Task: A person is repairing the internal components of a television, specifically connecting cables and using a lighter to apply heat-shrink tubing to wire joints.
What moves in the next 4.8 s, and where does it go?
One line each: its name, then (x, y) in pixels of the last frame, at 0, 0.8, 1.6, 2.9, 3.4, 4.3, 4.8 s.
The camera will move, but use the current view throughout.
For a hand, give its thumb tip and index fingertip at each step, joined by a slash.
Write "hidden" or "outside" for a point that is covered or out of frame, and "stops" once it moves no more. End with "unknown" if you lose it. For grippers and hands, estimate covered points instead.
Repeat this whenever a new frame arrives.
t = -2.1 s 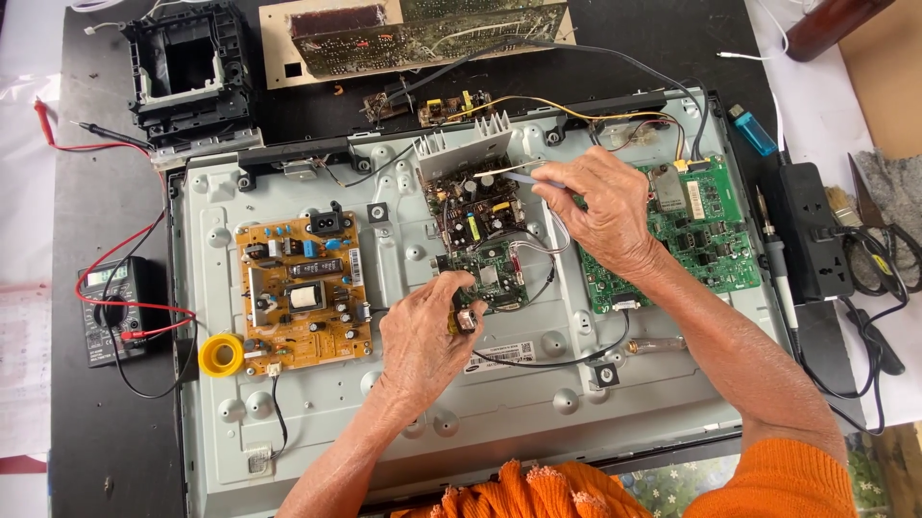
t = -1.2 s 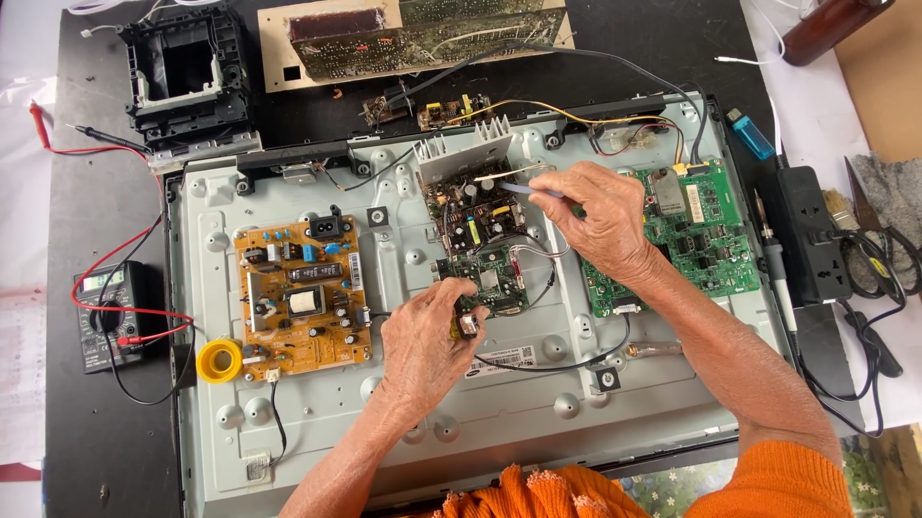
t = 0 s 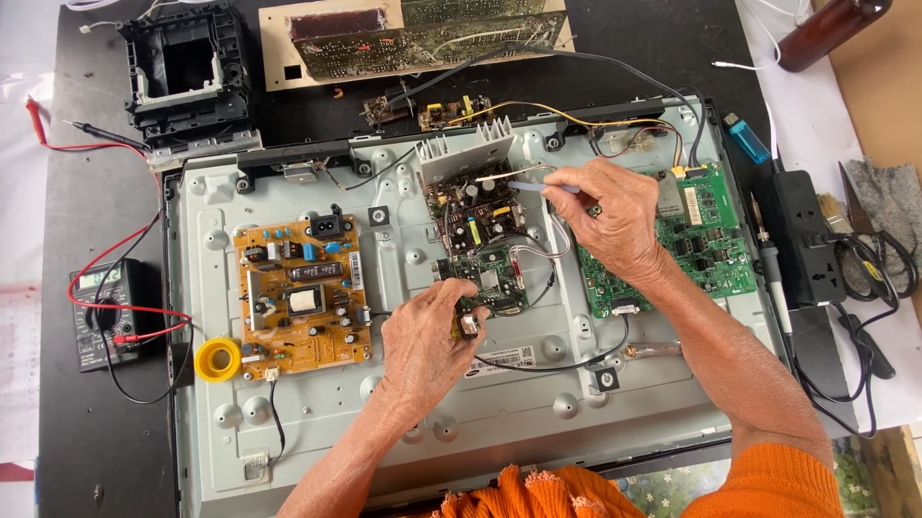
yellow lighter with metal top: (467, 325) (466, 324) (466, 325) (467, 314) (460, 297) (445, 306) (433, 298)
translucent glue stick: (547, 189) (543, 189) (548, 199) (564, 234) (540, 239) (494, 239) (483, 256)
left hand: (478, 313)/(472, 298) (477, 313)/(471, 300) (478, 314)/(474, 301) (484, 319)/(477, 297) (476, 299)/(478, 289) (476, 296)/(459, 311) (451, 290)/(449, 316)
right hand: (545, 185)/(545, 181) (539, 186)/(539, 183) (543, 192)/(543, 190) (592, 228)/(592, 218) (561, 216)/(565, 220) (520, 238)/(512, 226) (519, 241)/(508, 238)

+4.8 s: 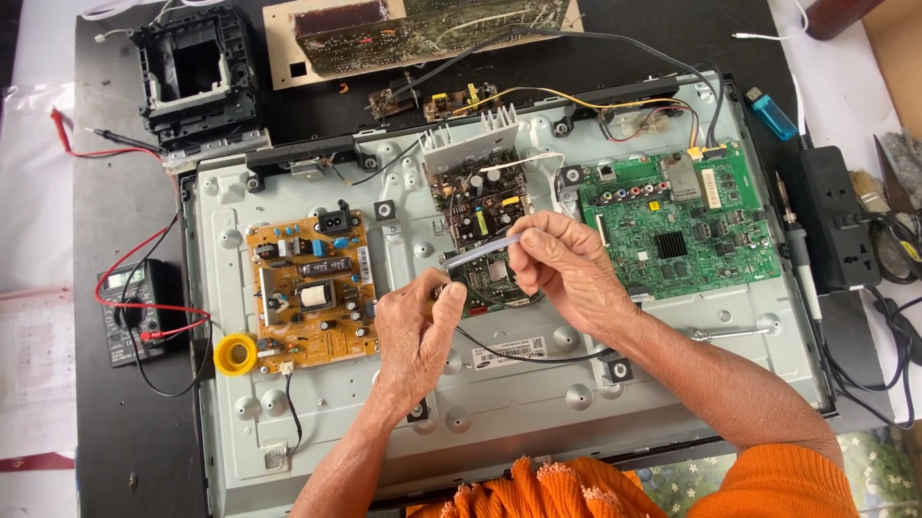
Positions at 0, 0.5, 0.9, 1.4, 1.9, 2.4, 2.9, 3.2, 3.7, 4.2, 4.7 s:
translucent glue stick: (487, 249) (486, 259) (488, 263) (532, 224) (530, 244) (518, 235) (513, 247) (510, 249) (508, 245) (509, 246) (514, 239)
left hand: (454, 285)/(454, 311) (452, 294)/(446, 314) (452, 295)/(447, 308) (456, 290)/(445, 283) (460, 289)/(451, 265) stops
right hand: (523, 233)/(513, 230) (520, 237)/(514, 238) (517, 241)/(511, 240) (562, 213)/(560, 215) (535, 235)/(544, 228) (517, 237)/(517, 229) (499, 248)/(506, 240) (493, 250)/(500, 244) (494, 247)/(500, 241) (494, 246)/(501, 240) (503, 239)/(510, 232)

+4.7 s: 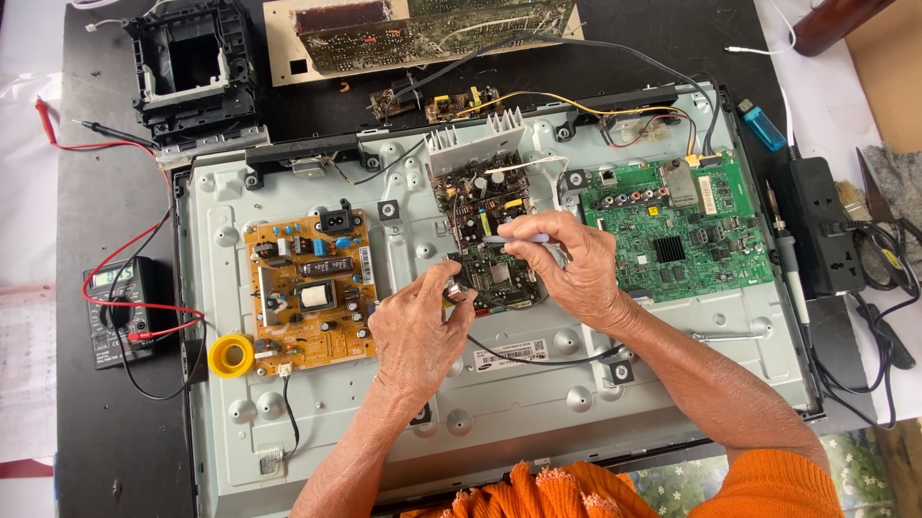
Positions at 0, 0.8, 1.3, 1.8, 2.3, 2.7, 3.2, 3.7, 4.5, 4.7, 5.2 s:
right hand: (510, 239)/(518, 232) (503, 245)/(510, 239) (499, 246)/(508, 242) (499, 253)/(505, 249) (518, 235)/(523, 230) (514, 236)/(523, 228) (517, 237)/(529, 230) (504, 253)/(507, 249) (501, 244)/(509, 240) stops

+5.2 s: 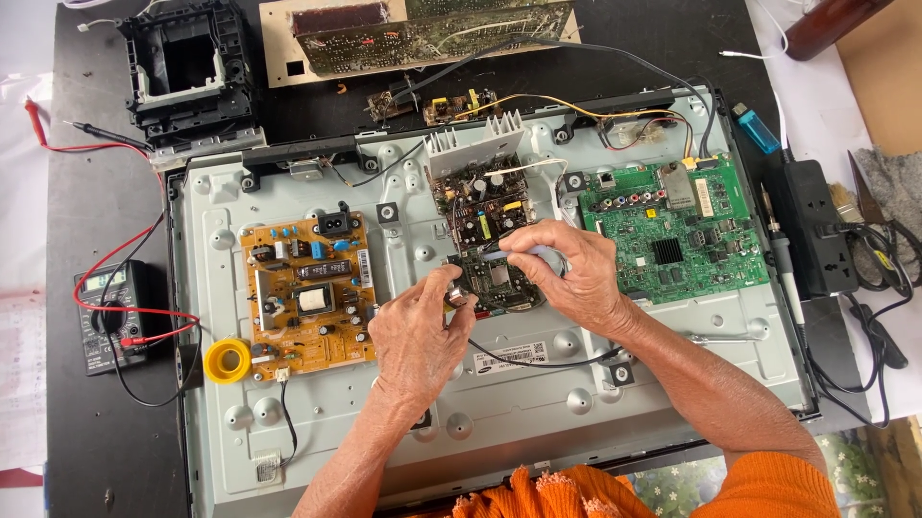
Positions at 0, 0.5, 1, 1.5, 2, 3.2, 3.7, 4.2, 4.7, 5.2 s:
yellow lighter with metal top: (454, 299) (454, 299) (453, 298) (453, 300) (454, 299) (478, 302) (490, 319) (383, 326) (414, 325) (431, 323)
translucent glue stick: (523, 253) (521, 254) (520, 255) (546, 241) (555, 237) (590, 221) (593, 214) (567, 235) stops
left hand: (466, 301)/(457, 275) (466, 302)/(457, 275) (465, 304)/(458, 277) (466, 302)/(459, 276) (468, 300)/(460, 277) (509, 303)/(498, 243) (520, 324)/(522, 312) (420, 316)/(387, 273) (447, 322)/(430, 281) (459, 322)/(452, 289)
right hand: (505, 249)/(513, 245) (505, 253)/(512, 248) (502, 255)/(510, 250) (524, 237)/(534, 236) (538, 230)/(544, 229) (592, 212)/(582, 203) (584, 206)/(593, 201) (542, 239)/(550, 234) (537, 241)/(543, 237) (545, 240)/(541, 231)

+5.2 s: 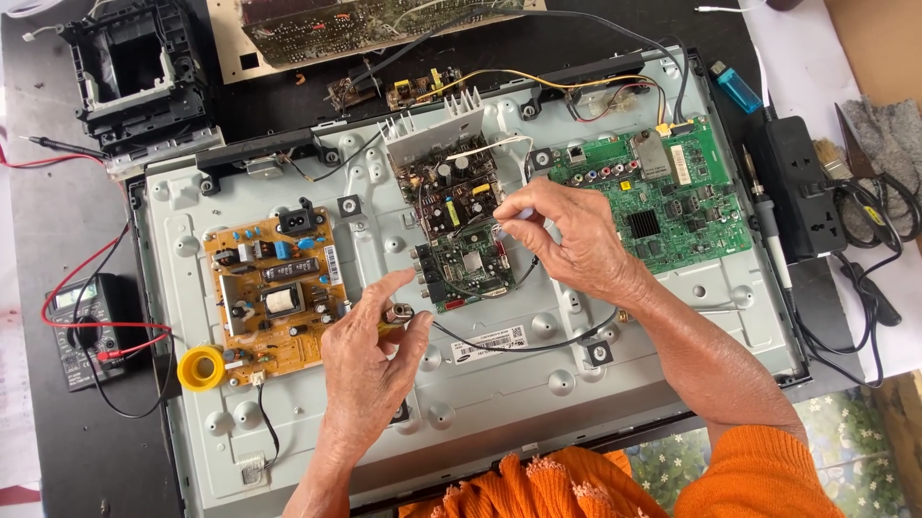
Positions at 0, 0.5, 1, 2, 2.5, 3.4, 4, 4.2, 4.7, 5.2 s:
yellow lighter with metal top: (395, 318) (424, 314) (447, 268) (388, 339) (385, 340) (373, 348) (509, 497) outside (503, 490) (500, 460)
translucent glue stick: (523, 216) (531, 223) (550, 216) (507, 237) (489, 251) (537, 285) hidden hidden hidden (539, 499)
left hand: (423, 314)/(415, 281) (456, 312)/(445, 264) (490, 273)/(491, 264) (424, 334)/(416, 325) (420, 335)/(414, 324) (405, 343)/(401, 336) (521, 500)/(532, 464) (525, 501)/(537, 494) (515, 463)/(521, 466) (520, 440)/(524, 436)
right hand: (505, 224)/(501, 215) (507, 223)/(513, 215) (555, 199)/(552, 200) (514, 239)/(501, 233) (478, 259)/(471, 249) (546, 263)/(526, 279) outside/(566, 509) outside/(541, 511) outside/(540, 501) outside/(556, 484)

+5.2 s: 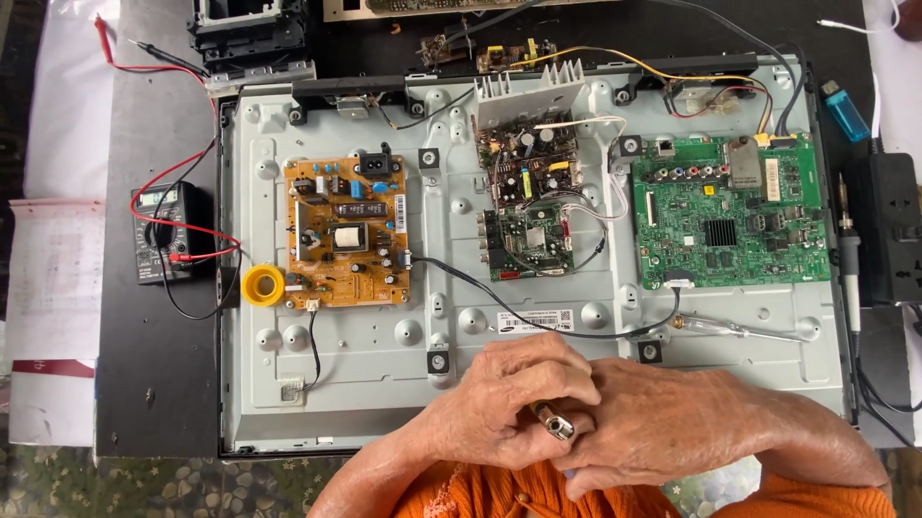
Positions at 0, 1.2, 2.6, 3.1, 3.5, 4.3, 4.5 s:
yellow lighter with metal top: (553, 422) (526, 372) (468, 305) (465, 276) (477, 283) (474, 284) (469, 278)
translucent glue stick: (571, 473) (573, 439) (696, 344) (584, 291) (556, 291) (580, 252) (561, 245)
left hand: (576, 407)/(582, 403) (572, 374)/(564, 373) (468, 325)/(497, 313) (470, 284)/(483, 264) (489, 292)/(480, 285) (501, 283)/(477, 305) (498, 270)/(473, 302)
right hand: (574, 496)/(589, 464) (574, 467)/(572, 455) (680, 373)/(644, 352) (582, 312)/(585, 290) (549, 308)/(550, 289) (616, 248)/(599, 245) (598, 240)/(581, 236)

